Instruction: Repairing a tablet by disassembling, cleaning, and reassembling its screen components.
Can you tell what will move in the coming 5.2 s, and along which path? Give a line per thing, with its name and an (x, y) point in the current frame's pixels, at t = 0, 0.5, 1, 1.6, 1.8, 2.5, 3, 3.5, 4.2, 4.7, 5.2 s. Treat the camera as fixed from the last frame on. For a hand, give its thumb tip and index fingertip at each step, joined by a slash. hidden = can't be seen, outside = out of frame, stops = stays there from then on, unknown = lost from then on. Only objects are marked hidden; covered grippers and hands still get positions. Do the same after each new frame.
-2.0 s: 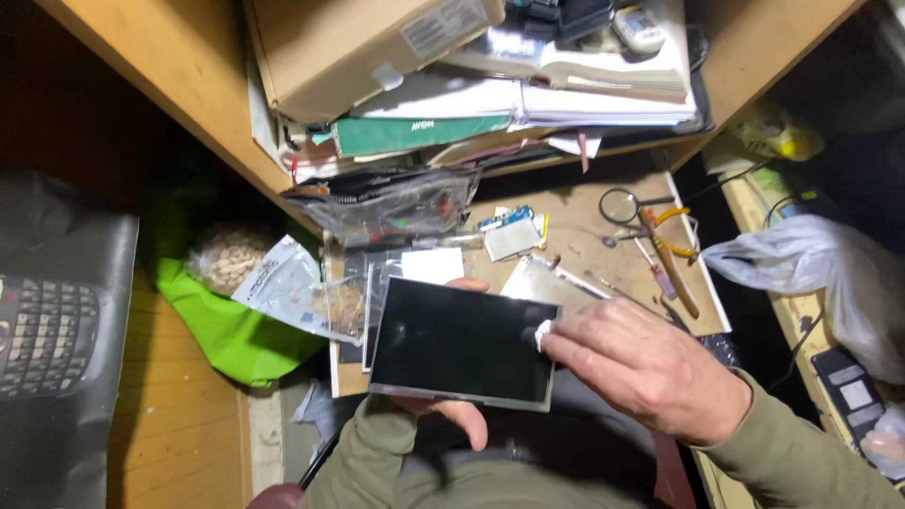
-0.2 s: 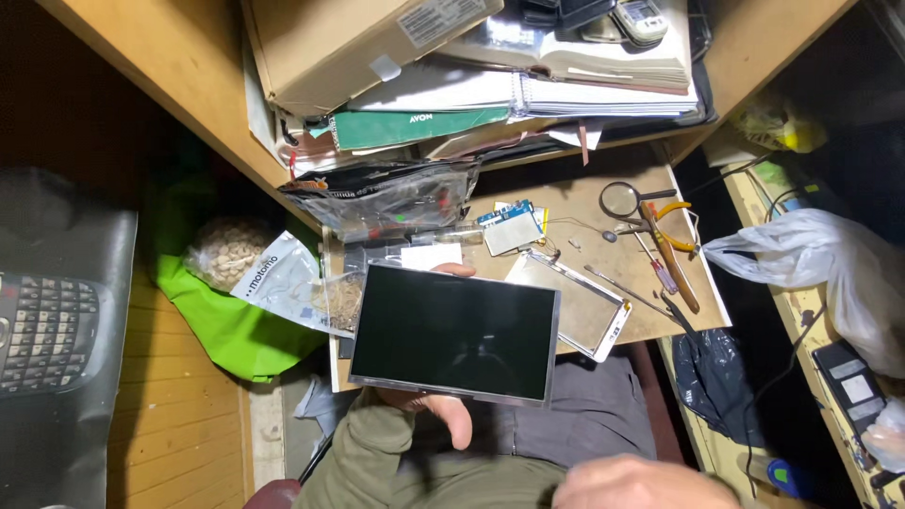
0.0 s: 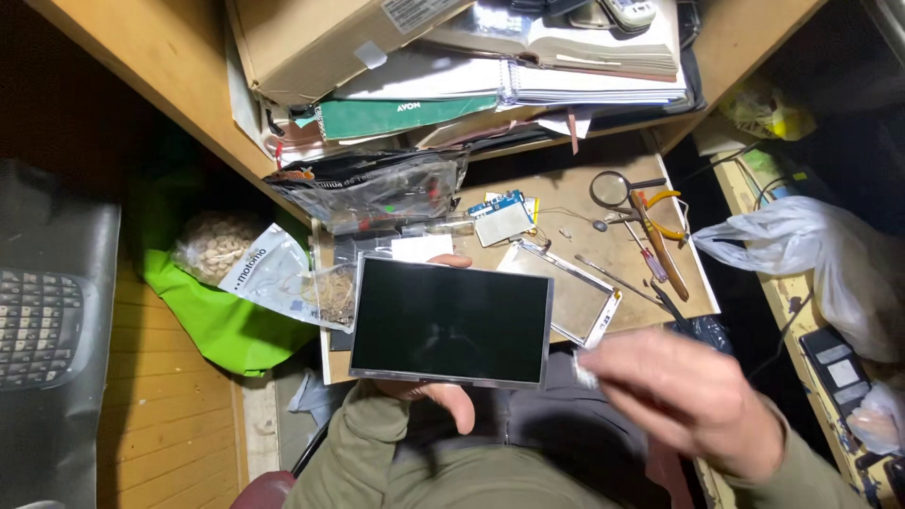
black LCD panel with metal back: (451, 321) (454, 326) (469, 320) (484, 321) (470, 320) (458, 357) (448, 367) (447, 372) (417, 364) (426, 374) (437, 373)
small white wipe: (584, 372) (535, 415) (540, 374) (544, 334) (546, 320) (552, 271) (557, 236) (559, 217) stops
white tablet frame with clear glass: (566, 293) (566, 293) (566, 293) (566, 293) (566, 293) (566, 293) (566, 293) (566, 293) (549, 286) (563, 288) (561, 287)
left hand: (472, 417)/(466, 266) (478, 411)/(468, 261) (468, 420)/(462, 281) (471, 386)/(480, 319) (488, 412)/(497, 354) (461, 483)/(478, 461) (455, 429)/(467, 412) (490, 434)/(509, 365) (443, 456)/(436, 433) (447, 465)/(448, 425) (451, 459)/(459, 405)
right hand: (594, 408)/(574, 383) (565, 429)/(532, 400) (583, 401)/(536, 367) (536, 408)/(522, 393) (495, 402)/(468, 383) (523, 270)/(511, 250) (580, 232)/(577, 235) (540, 324)/(541, 296) (545, 325)/(547, 300) (565, 342)/(590, 288) (554, 342)/(594, 288)

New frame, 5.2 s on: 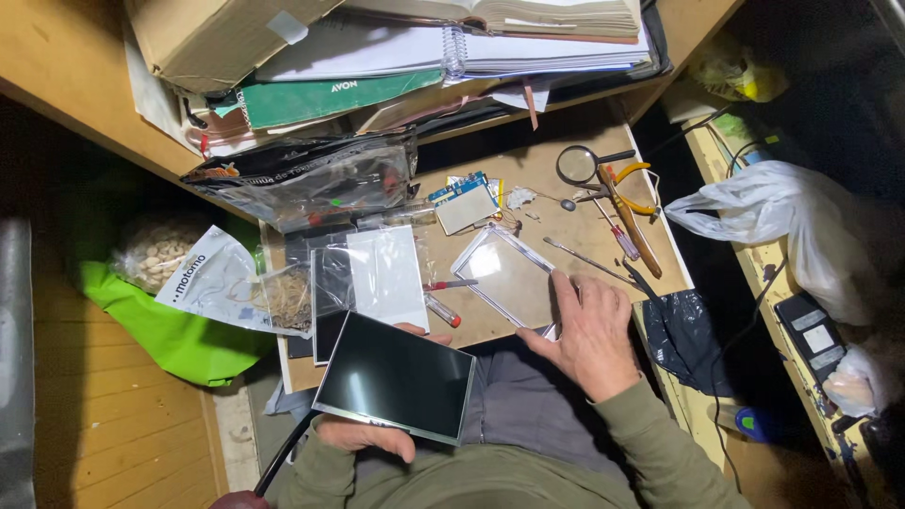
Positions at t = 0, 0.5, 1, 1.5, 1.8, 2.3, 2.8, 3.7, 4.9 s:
black LCD panel with metal back: (394, 378) (396, 377) (408, 347) (427, 323) (451, 313) (533, 324) (604, 343) (626, 336) (577, 312)
white tablet frame with clear glass: (516, 281) (522, 286) (528, 282) (502, 271) (508, 270) (508, 270) (527, 266) (547, 255) (543, 256)
left hand: (412, 469)/(421, 409) (415, 468)/(433, 389) (432, 411)/(441, 316) (440, 381)/(444, 285) (484, 378)/(473, 302) (561, 402)/(520, 324) (520, 312)/(508, 242) (553, 302)/(513, 217) (537, 305)/(528, 272)
right hand: (520, 333)/(559, 274) (542, 339)/(565, 266) (570, 322)/(557, 238) (535, 317)/(516, 257) (489, 402)/(497, 344) (527, 419)/(542, 318) (592, 423)/(606, 321) (613, 419)/(624, 321) (630, 376)/(546, 334)

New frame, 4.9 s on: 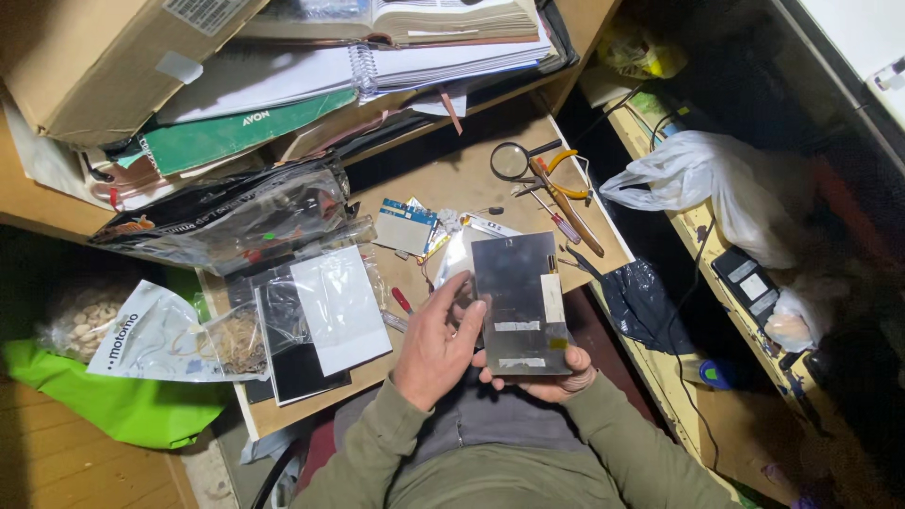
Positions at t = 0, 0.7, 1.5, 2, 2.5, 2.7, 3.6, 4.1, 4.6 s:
black LCD panel with metal back: (520, 305) (502, 324) (514, 365) (480, 301) (470, 293) (469, 285) (451, 295) (443, 293) (479, 285)
left hand: (480, 306)/(468, 274) (433, 299)/(443, 260) (463, 367)/(468, 308) (464, 368)/(419, 301) (474, 350)/(415, 300) (476, 348)/(414, 300) (397, 340)/(482, 341) (388, 334)/(477, 343) (483, 355)/(432, 311)
right hand: (579, 358)/(496, 332) (578, 345)/(497, 347) (559, 336)/(528, 384) (555, 299)/(542, 286) (515, 337)/(508, 324) (509, 342)/(503, 328) (517, 324)/(512, 302) (515, 327)/(507, 307) (509, 339)/(541, 263)

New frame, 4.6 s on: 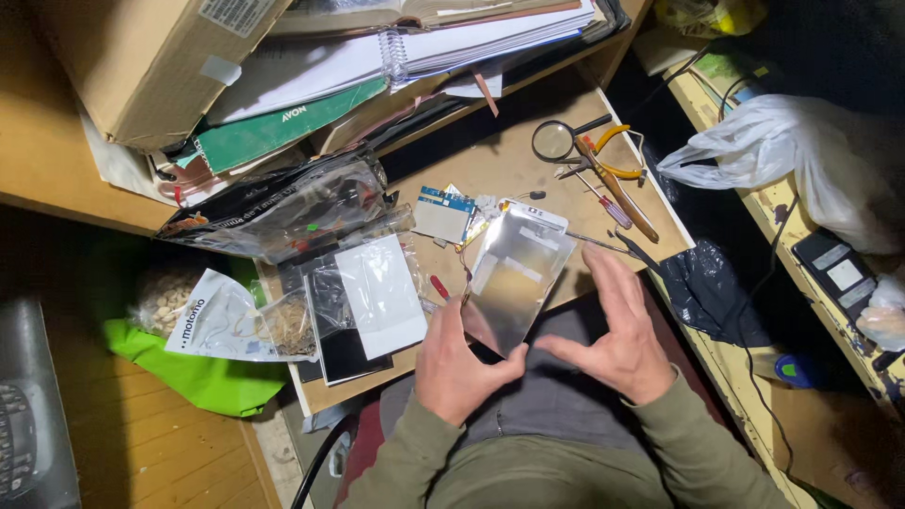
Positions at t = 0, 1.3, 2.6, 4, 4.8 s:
black LCD panel with metal back: (518, 277) (595, 291) (507, 269) stops
white tablet frame with clear glass: (522, 262) (522, 262) (499, 268) stops
left hand: (521, 349)/(469, 303) (439, 284)/(438, 286) (456, 287)/(464, 278) (483, 325)/(467, 266) (461, 317)/(464, 272)
right hand: (547, 334)/(583, 256) (674, 274)/(664, 263) (557, 224)/(550, 223) (545, 227)/(547, 223) (541, 223)/(540, 219)

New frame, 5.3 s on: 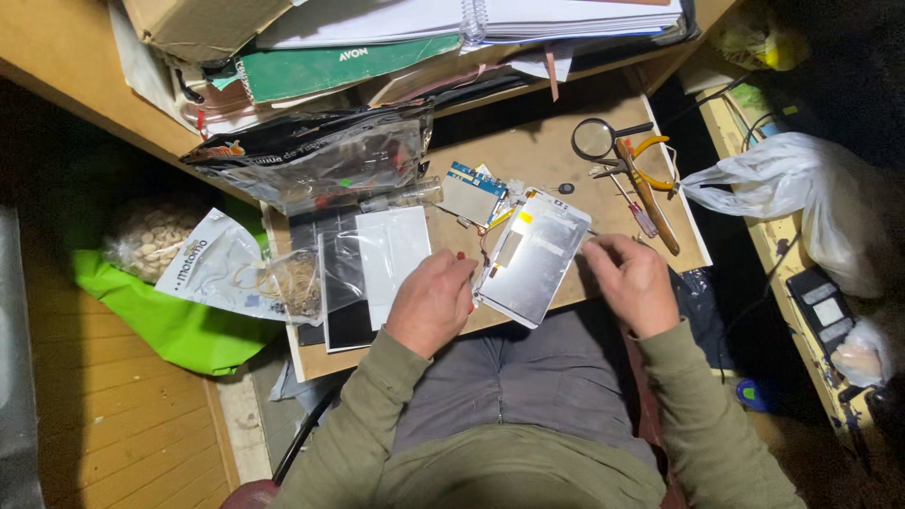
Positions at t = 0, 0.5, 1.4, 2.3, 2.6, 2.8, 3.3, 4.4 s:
black LCD panel with metal back: (533, 260) (543, 257) (543, 242) (534, 241) (534, 235) (535, 235) (538, 236) (541, 241)
left hand: (466, 277)/(479, 266) (510, 289)/(503, 263) (543, 297)/(531, 279) (520, 286)/(514, 260) (517, 288)/(512, 259) (517, 290)/(514, 259) (521, 292)/(517, 259) (526, 298)/(517, 265)
right hand: (584, 246)/(585, 239) (580, 286)/(568, 274) (566, 255)/(554, 249) (563, 253)/(551, 238) (605, 253)/(601, 242) (601, 261)/(600, 246) (602, 235)/(602, 218) (639, 202)/(641, 204)

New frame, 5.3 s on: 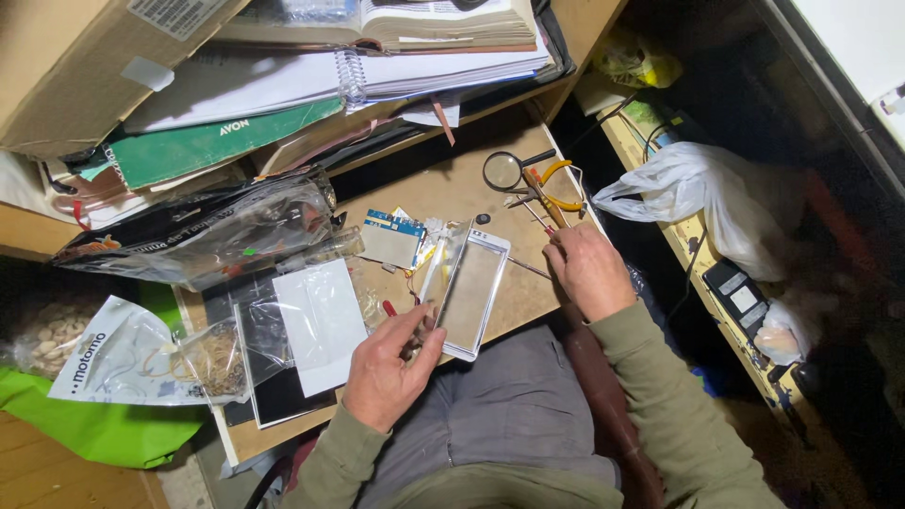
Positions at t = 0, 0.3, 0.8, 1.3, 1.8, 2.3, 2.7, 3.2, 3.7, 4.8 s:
metal tweezers: hidden hidden (552, 269) (515, 270) (527, 250) (530, 239) (533, 243) (537, 251) (522, 254) (526, 253)
right hand: (545, 248)/(556, 243) (548, 240)/(563, 239) (555, 275)/(550, 266) (530, 293)/(523, 277) (544, 256)/(535, 248) (548, 236)/(539, 232) (557, 238)/(546, 232) (562, 250)/(552, 243) (542, 251)/(535, 244) (546, 251)/(539, 249)

